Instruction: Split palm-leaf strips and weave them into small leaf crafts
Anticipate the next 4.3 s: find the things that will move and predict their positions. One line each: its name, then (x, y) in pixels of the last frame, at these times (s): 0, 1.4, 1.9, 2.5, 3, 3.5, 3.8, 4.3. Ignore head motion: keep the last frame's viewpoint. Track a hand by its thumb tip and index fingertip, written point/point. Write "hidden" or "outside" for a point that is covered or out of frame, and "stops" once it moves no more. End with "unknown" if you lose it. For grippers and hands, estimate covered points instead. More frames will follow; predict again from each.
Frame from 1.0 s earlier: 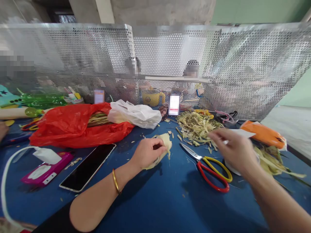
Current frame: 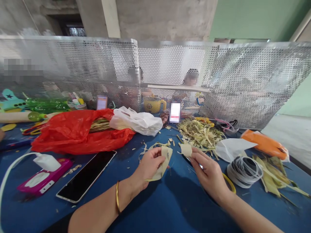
bunch of yellow-green leaves: hidden hidden hidden hidden hidden hidden (137, 123) (131, 123)
wide pale leaf strip: (163, 162) (195, 158) (269, 179) (267, 170) stops
small curled leaf scraps: (156, 145) (156, 145) (164, 148) hidden hidden hidden hidden hidden
left hand: (170, 159)/(172, 152) (180, 171)/(179, 170) (163, 152)/(149, 143) (185, 146)/(185, 144) (147, 122)/(142, 114) (140, 130)/(141, 130) (154, 134)/(161, 128) (127, 125)/(127, 123)
right hand: (191, 159)/(185, 161) (203, 146)/(207, 145) (252, 149)/(256, 152) (195, 173)/(196, 174) (191, 176)/(192, 177) stops

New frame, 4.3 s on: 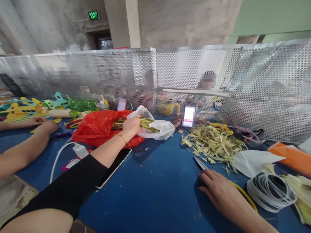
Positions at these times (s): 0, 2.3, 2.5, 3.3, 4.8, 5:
red and yellow scissors: (215, 177) (215, 177) (215, 177) (215, 177) (235, 170) (233, 175)
bunch of yellow-green leaves: (146, 124) (142, 90) (136, 78) hidden (196, 147) (198, 158)
white plastic bag: (152, 126) (154, 119) (154, 118) (154, 122) stops
left hand: (142, 126)/(142, 124) (121, 79)/(123, 85) (127, 72)/(124, 73) unknown
right hand: (202, 185)/(201, 185) (203, 186)/(202, 185) (204, 186)/(202, 185) (206, 187)/(203, 186) (226, 169)/(228, 161) (231, 167)/(224, 166)

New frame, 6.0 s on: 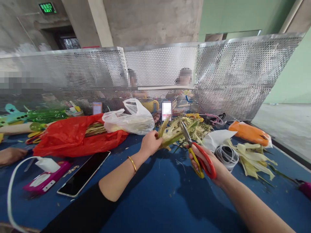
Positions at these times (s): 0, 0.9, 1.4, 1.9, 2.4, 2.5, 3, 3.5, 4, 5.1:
red and yellow scissors: (196, 152) (196, 154) (198, 155) (200, 155) (202, 152) (202, 152) (198, 152) (197, 152) (203, 148) (196, 165)
bunch of yellow-green leaves: (174, 135) (160, 130) (174, 139) (176, 141) (177, 141) (177, 141) (177, 146) (175, 148) (172, 147) (164, 139)
left hand: (162, 140)/(160, 139) (159, 134)/(160, 133) (172, 137)/(174, 136) (183, 147)/(181, 146) (160, 147)/(157, 144) (166, 145)/(164, 140) (179, 153)/(176, 148) (177, 156)/(174, 155) (173, 151)/(171, 153) (165, 140)/(163, 142)
right hand: (191, 146)/(190, 151) (194, 148)/(184, 146) (185, 151)/(190, 146) (186, 153)/(193, 148) (191, 152)/(196, 144) (192, 152)/(196, 144) (192, 151)/(194, 144) (191, 153)/(192, 144) (192, 151)/(196, 138) (185, 163)/(184, 166)

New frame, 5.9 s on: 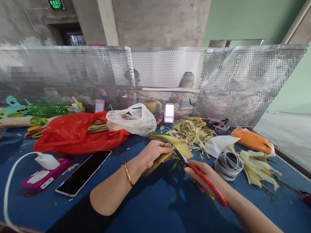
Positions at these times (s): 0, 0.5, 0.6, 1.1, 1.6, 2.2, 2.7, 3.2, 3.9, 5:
red and yellow scissors: (197, 173) (194, 173) (194, 174) (195, 174) (201, 168) (204, 166) (202, 169) stops
bunch of yellow-green leaves: (170, 146) (169, 145) (170, 146) (169, 148) (168, 151) (171, 154) (176, 139) (169, 143) (166, 146) (164, 157)
narrow yellow-green leaf offcut: hidden hidden hidden (155, 162) (121, 147) (120, 156) stops
left hand: (176, 149)/(172, 150) (172, 149)/(169, 150) (173, 150)/(170, 151) (173, 151)/(169, 151) (151, 146)/(147, 148) (168, 149)/(171, 148) (175, 134)/(173, 137) (172, 137)/(172, 144) (172, 137)/(169, 144) (179, 144)/(179, 149)
right hand: (183, 169)/(191, 176) (181, 171)/(192, 178) (181, 170)/(191, 178) (180, 170)/(194, 179) (194, 155)/(188, 166) (198, 152)/(190, 161) (196, 156)/(189, 166) (195, 157)/(192, 169) (190, 159)/(196, 172) (187, 165)/(191, 168)

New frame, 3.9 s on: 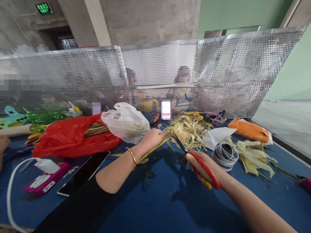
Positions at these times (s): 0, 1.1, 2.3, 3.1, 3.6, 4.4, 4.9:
red and yellow scissors: (194, 162) (196, 163) (193, 161) (190, 149) (190, 134) (196, 103) (185, 117)
bunch of yellow-green leaves: (160, 142) (157, 153) (153, 155) (148, 154) (130, 160) (132, 164) (133, 163)
clump of pale leaf ends: hidden (189, 136) (189, 136) (180, 142) (183, 141) (191, 109) (181, 118)
left hand: (167, 133)/(165, 140) (173, 139)/(174, 145) (172, 140)/(173, 146) (167, 132)/(165, 139) (147, 135)/(144, 139) (151, 138)/(149, 141) (152, 139)/(150, 142)
right hand: (184, 153)/(191, 165) (182, 159)/(187, 162) (178, 153)/(190, 163) (177, 144)/(186, 152) (185, 135)/(187, 129) (193, 104)/(198, 101) (183, 115)/(187, 113)

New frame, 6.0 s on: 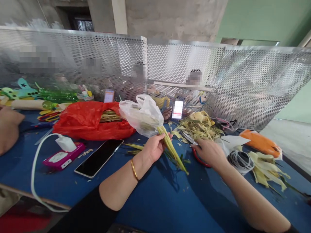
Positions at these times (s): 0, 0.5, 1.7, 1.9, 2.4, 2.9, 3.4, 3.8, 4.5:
red and yellow scissors: (197, 149) (200, 152) (198, 150) (198, 151) (203, 146) (195, 154) (195, 154) (196, 153) (200, 151)
bunch of yellow-green leaves: (172, 149) (176, 138) (167, 143) (166, 143) (165, 137) (164, 133) (169, 137) (166, 135) (174, 137)
left hand: (166, 135)/(167, 132) (162, 131)/(162, 130) (170, 140)/(168, 145) (170, 139)/(168, 144) (166, 136)/(165, 141) (164, 135)/(164, 139) (170, 139)/(168, 144) (167, 137)/(166, 141) (172, 142)/(171, 146)
right hand: (192, 147)/(192, 145) (189, 142)/(191, 148) (200, 154)/(201, 150) (205, 154)/(203, 149) (198, 146)/(194, 144) (197, 137)/(186, 152) (191, 140)/(186, 151) (197, 137)/(188, 148) (198, 136)/(189, 146)

